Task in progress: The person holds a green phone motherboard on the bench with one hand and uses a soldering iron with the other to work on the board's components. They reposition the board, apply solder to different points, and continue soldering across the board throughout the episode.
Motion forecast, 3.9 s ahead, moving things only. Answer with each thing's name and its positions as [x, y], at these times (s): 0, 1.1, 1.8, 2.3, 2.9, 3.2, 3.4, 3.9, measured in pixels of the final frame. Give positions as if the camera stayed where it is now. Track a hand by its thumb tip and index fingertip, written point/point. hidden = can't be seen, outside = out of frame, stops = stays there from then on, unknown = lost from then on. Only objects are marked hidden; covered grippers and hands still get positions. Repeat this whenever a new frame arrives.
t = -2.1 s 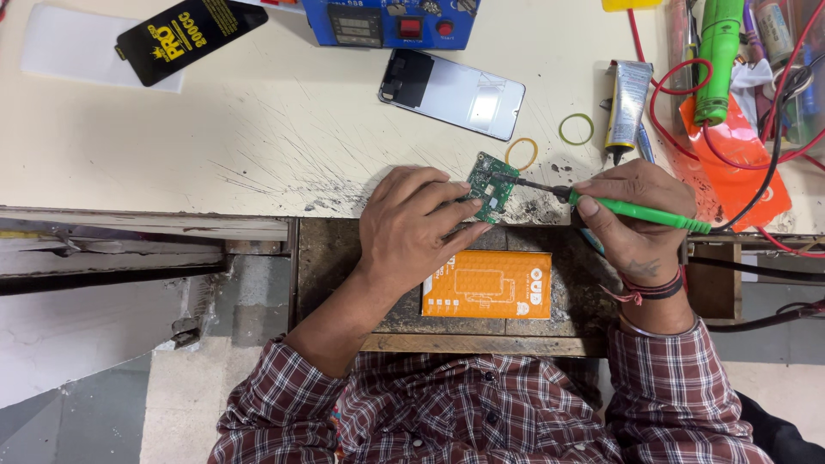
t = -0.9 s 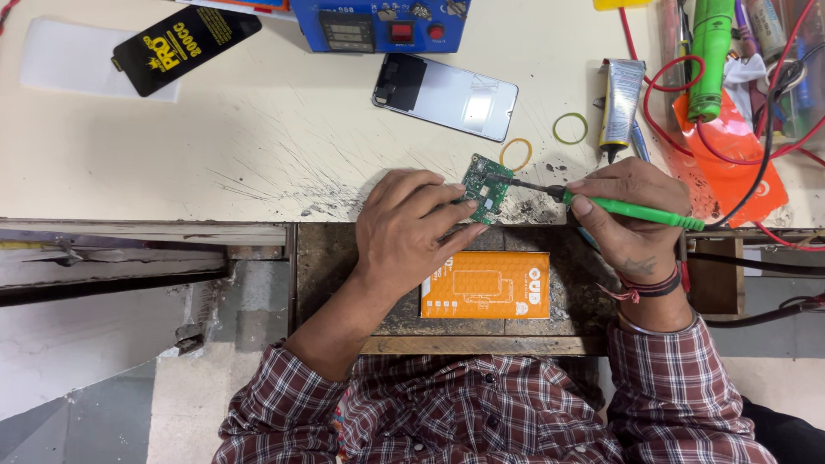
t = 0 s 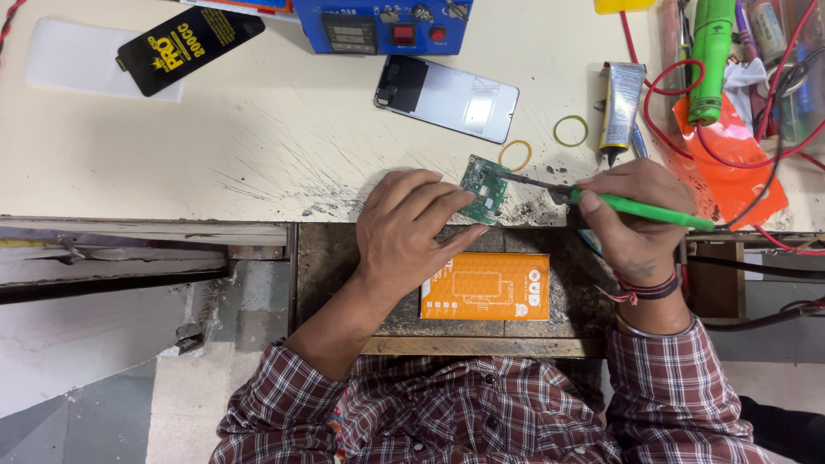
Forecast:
green phone motherboard: [483, 189] [485, 179] [473, 172] stops
green-handled soldering iron: [614, 202] [611, 197] [597, 199] [617, 205] stops
yellow rubber band: [516, 156] [509, 153] [495, 146] [484, 143] stops
left hand: [480, 228]/[467, 200] [465, 206]/[462, 182] [461, 206]/[458, 171] [466, 206]/[457, 171] [467, 208]/[459, 178] [466, 208]/[458, 180] [465, 208]/[456, 185] [466, 209]/[458, 196]

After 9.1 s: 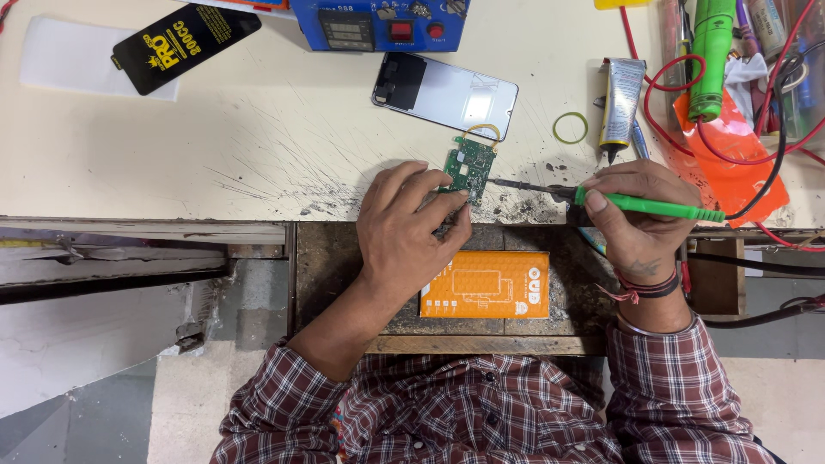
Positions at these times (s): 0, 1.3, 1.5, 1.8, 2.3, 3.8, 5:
green phone motherboard: [468, 170] [458, 183] [457, 184] [458, 182] [471, 181] [482, 172] [483, 173]

